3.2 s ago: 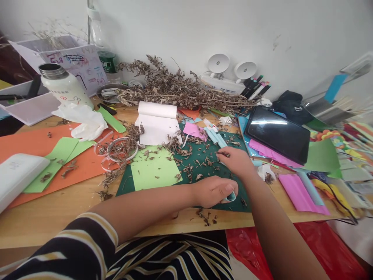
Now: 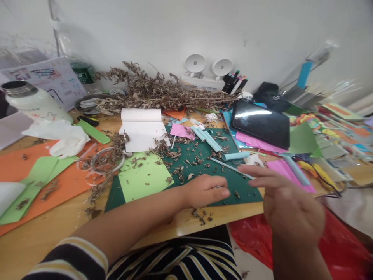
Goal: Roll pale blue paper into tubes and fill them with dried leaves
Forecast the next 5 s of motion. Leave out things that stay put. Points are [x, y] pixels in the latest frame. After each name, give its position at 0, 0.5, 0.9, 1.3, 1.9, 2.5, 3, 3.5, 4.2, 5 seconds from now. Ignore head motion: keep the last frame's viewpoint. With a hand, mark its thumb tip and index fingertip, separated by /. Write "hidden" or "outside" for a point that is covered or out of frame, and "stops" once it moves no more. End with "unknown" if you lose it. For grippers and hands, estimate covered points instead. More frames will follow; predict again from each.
short pale blue paper tube: [237, 156] [246, 154] [249, 153] [248, 154] [245, 156] stops
pinch of dried leaves: hidden hidden [221, 152] [236, 157] [216, 186] [222, 183] hidden hidden hidden hidden
left hand: [230, 192]/[221, 197] [225, 194]/[218, 197] [225, 193]/[219, 197] [224, 187]/[218, 196] [211, 176]/[221, 194] [220, 183]/[217, 194] [220, 184]/[219, 195] [220, 183]/[220, 196] [218, 183]/[223, 196] [222, 192]/[223, 200]
right hand: [263, 183]/[243, 180] [210, 152]/[222, 151] [215, 153]/[218, 152] [232, 152]/[235, 152] [217, 189]/[216, 191] [223, 194]/[219, 192] [223, 206]/[218, 190] [240, 194]/[229, 189] [228, 195]/[221, 199] [221, 208]/[216, 198]

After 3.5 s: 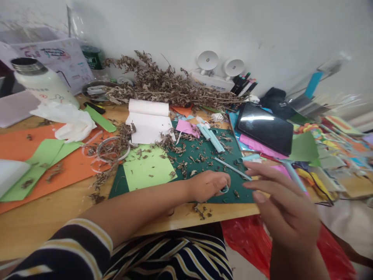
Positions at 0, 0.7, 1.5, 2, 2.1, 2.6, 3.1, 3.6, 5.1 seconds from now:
pinch of dried leaves: hidden hidden hidden hidden hidden [225, 146] [230, 146] [229, 146] [225, 191]
left hand: [228, 180]/[224, 193] [225, 180]/[226, 193] [229, 189]/[227, 197] [234, 196]/[229, 201] [234, 196]/[228, 201] [229, 185]/[227, 196] [227, 183]/[224, 195] [226, 182]/[223, 195] [227, 184]/[222, 193]
right hand: [247, 192]/[237, 186] [232, 192]/[226, 196] [225, 204]/[219, 194] [235, 208]/[225, 203] [237, 205]/[226, 201] [240, 195]/[234, 199] [227, 148]/[223, 145] [228, 147]/[226, 148] [222, 193]/[226, 176]

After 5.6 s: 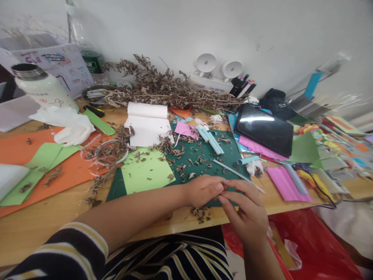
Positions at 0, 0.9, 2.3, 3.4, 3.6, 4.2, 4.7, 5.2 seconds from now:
pale blue paper tube: hidden [221, 189] [221, 194] [224, 198] [223, 197] [215, 193] [224, 189] [223, 193]
pinch of dried leaves: hidden hidden hidden [185, 138] [193, 134] [223, 187] [227, 184] [227, 194]
left hand: [224, 187]/[220, 196] [221, 184]/[223, 193] [221, 188]/[224, 198] [227, 194]/[221, 199] [227, 193]/[221, 198] [222, 218]/[233, 195] [227, 191]/[221, 197] [230, 194]/[221, 197]
right hand: [224, 197]/[220, 196] [231, 209]/[216, 198] [224, 185]/[216, 190] [182, 141]/[183, 142] [188, 139]/[189, 139] [230, 192]/[226, 187] [232, 199]/[221, 190] [230, 200]/[230, 195]

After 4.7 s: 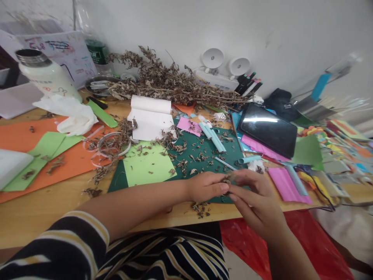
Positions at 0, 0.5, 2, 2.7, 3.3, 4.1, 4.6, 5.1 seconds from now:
pale blue paper tube: [226, 185] [225, 189] [217, 186] [223, 192] [222, 185] [223, 189] [222, 185] [225, 193]
pinch of dried leaves: [229, 180] [229, 189] hidden hidden hidden hidden hidden hidden
left hand: [229, 187]/[222, 192] [232, 189]/[222, 193] [230, 202]/[225, 191] [227, 196]/[225, 194] [226, 192]/[224, 192] [231, 198]/[226, 194] [231, 194]/[226, 191] [229, 202]/[230, 197]
right hand: [233, 195]/[222, 186] [231, 196]/[232, 191] [227, 200]/[220, 190] [228, 197]/[224, 194] [228, 198]/[221, 193] [233, 205]/[226, 193] [223, 199]/[220, 194] [236, 200]/[227, 201]

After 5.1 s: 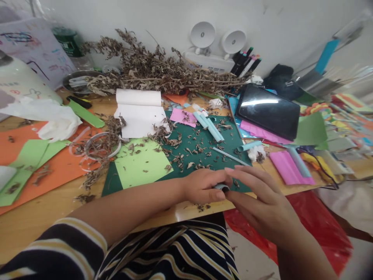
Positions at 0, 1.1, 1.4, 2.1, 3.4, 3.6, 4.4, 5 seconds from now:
pale blue paper tube: [222, 187] [220, 188] [222, 192] [221, 202] [219, 179] [219, 179] [194, 151] [186, 145]
left hand: [226, 198]/[228, 190] [226, 177]/[222, 187] [229, 187]/[224, 193] [228, 200]/[220, 198] [218, 178]/[224, 183] [219, 177]/[222, 184] [184, 129]/[202, 149] [161, 117]/[183, 132]
right hand: [235, 194]/[225, 196] [228, 185]/[220, 190] [237, 165]/[228, 155] [209, 158]/[209, 157] [224, 188]/[219, 181] [223, 190]/[218, 182] [229, 166]/[222, 160] [197, 169]/[197, 168]

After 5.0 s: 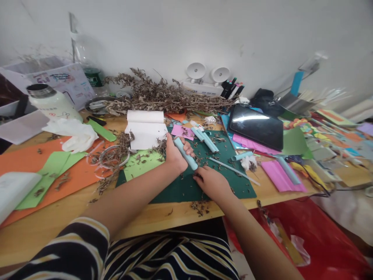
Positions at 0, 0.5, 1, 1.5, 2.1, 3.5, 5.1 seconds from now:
pale blue paper tube: [186, 154] [190, 155] [190, 158] [189, 154] [190, 156] [215, 177] [215, 185]
pinch of dried leaves: [197, 174] [207, 175] [202, 174] [206, 174] [204, 172] hidden hidden
left hand: [166, 132]/[183, 144] [179, 137]/[187, 144] [182, 139]/[189, 146] [176, 137]/[185, 143] [176, 138]/[186, 143] [225, 186]/[233, 172] [219, 177]/[217, 191]
right hand: [196, 176]/[196, 176] [207, 174]/[207, 169] [204, 175]/[201, 170] [215, 177]/[214, 177] [207, 173]/[204, 166] [210, 181]/[210, 176] unknown

